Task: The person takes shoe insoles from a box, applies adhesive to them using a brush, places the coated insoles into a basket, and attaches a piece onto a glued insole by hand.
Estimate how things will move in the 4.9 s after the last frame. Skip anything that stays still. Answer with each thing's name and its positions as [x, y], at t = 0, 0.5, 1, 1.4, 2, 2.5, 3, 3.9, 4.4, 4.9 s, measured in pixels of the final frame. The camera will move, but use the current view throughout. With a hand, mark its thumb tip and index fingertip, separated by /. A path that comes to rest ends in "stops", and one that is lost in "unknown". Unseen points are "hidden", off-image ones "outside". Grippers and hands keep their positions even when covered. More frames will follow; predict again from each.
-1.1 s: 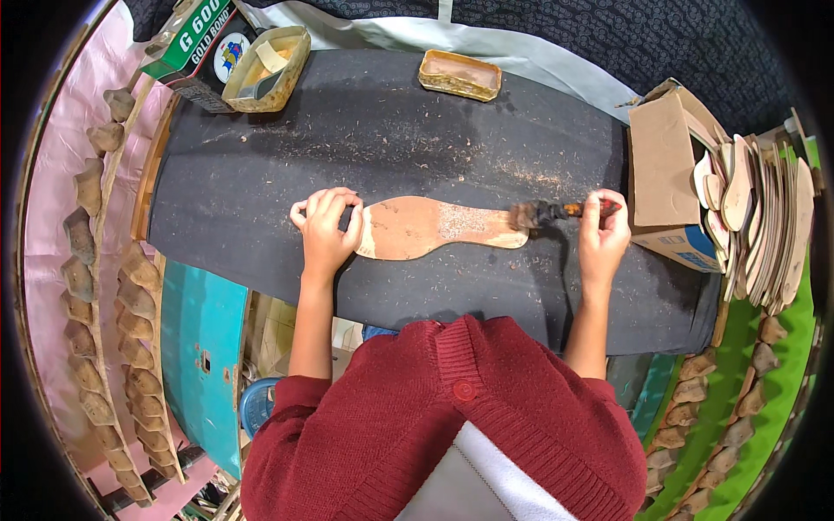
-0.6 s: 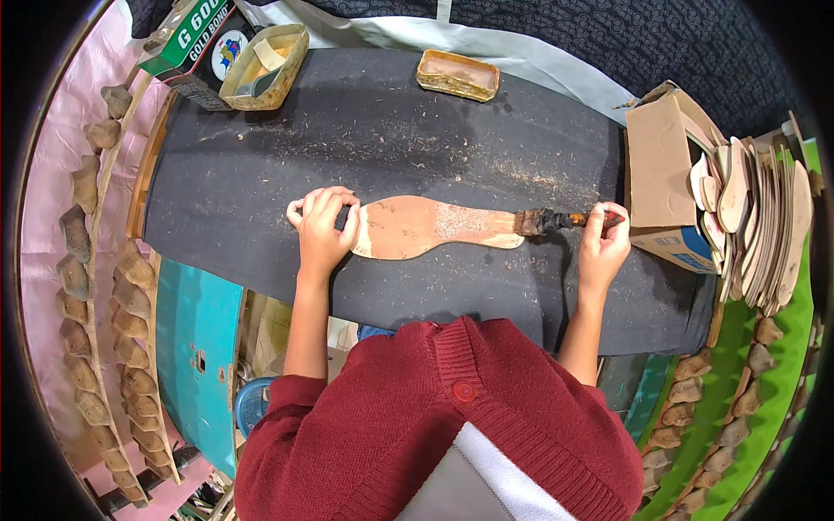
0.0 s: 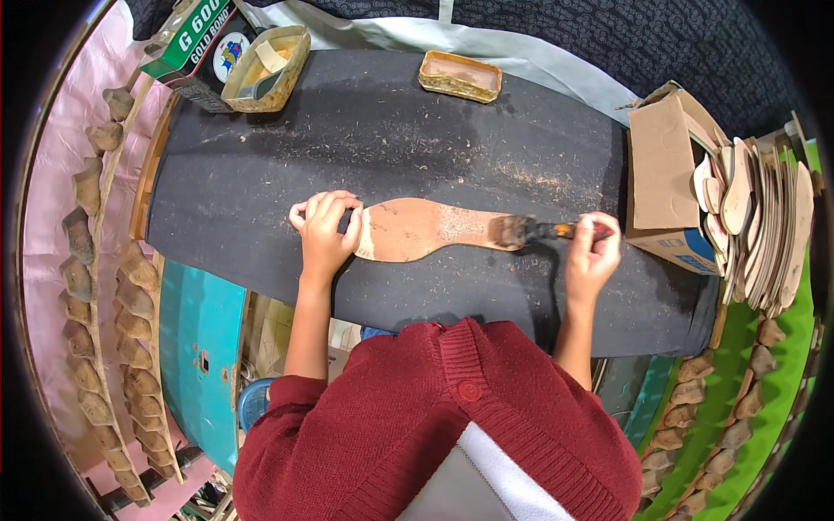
glue brush with orange handle: [547, 231] [554, 238] [557, 239] [554, 230] [540, 221] [557, 218] [563, 218] [564, 224] [569, 222] [568, 208]
right hand: [585, 219]/[588, 215] [590, 223]/[590, 223] [589, 223]/[588, 223] [591, 211]/[592, 210] [567, 202]/[570, 200] [578, 203]/[582, 202] [586, 204]/[587, 202] [593, 204]/[593, 204] [597, 202]/[597, 201] [595, 187]/[595, 187]

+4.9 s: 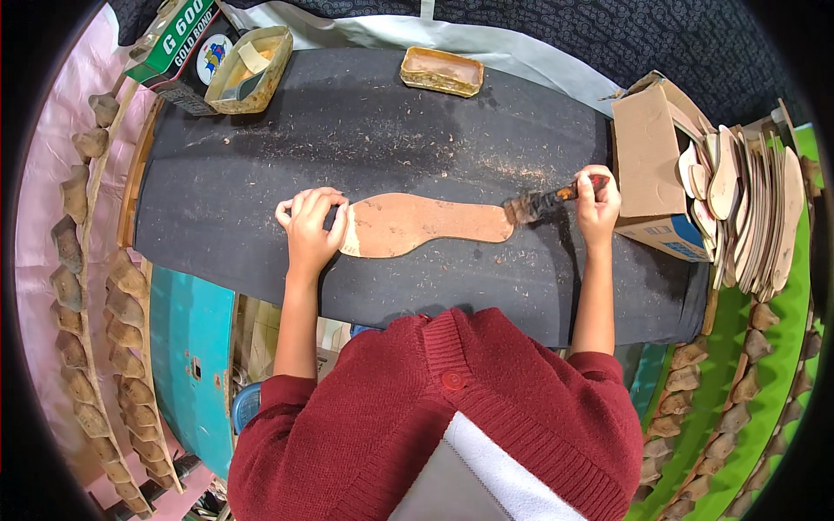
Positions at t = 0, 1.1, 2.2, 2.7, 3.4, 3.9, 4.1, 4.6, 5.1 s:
glue brush with orange handle: [553, 198] [547, 195] [544, 187] [535, 95] [481, 67] stops
left hand: [341, 207]/[341, 205] [341, 208]/[341, 204] [343, 208]/[341, 204] [343, 208]/[341, 204] [340, 207]/[337, 204] [339, 208]/[338, 205] [335, 205]/[332, 202] [322, 227]/[301, 208] [303, 233]/[303, 218]
right hand: [579, 177]/[579, 177] [572, 170]/[573, 170] [569, 159]/[568, 159] [568, 82]/[561, 85] [509, 60]/[507, 63] [518, 69]/[527, 64] [533, 75]/[533, 76] [410, 132]/[407, 123] [329, 202]/[350, 200]

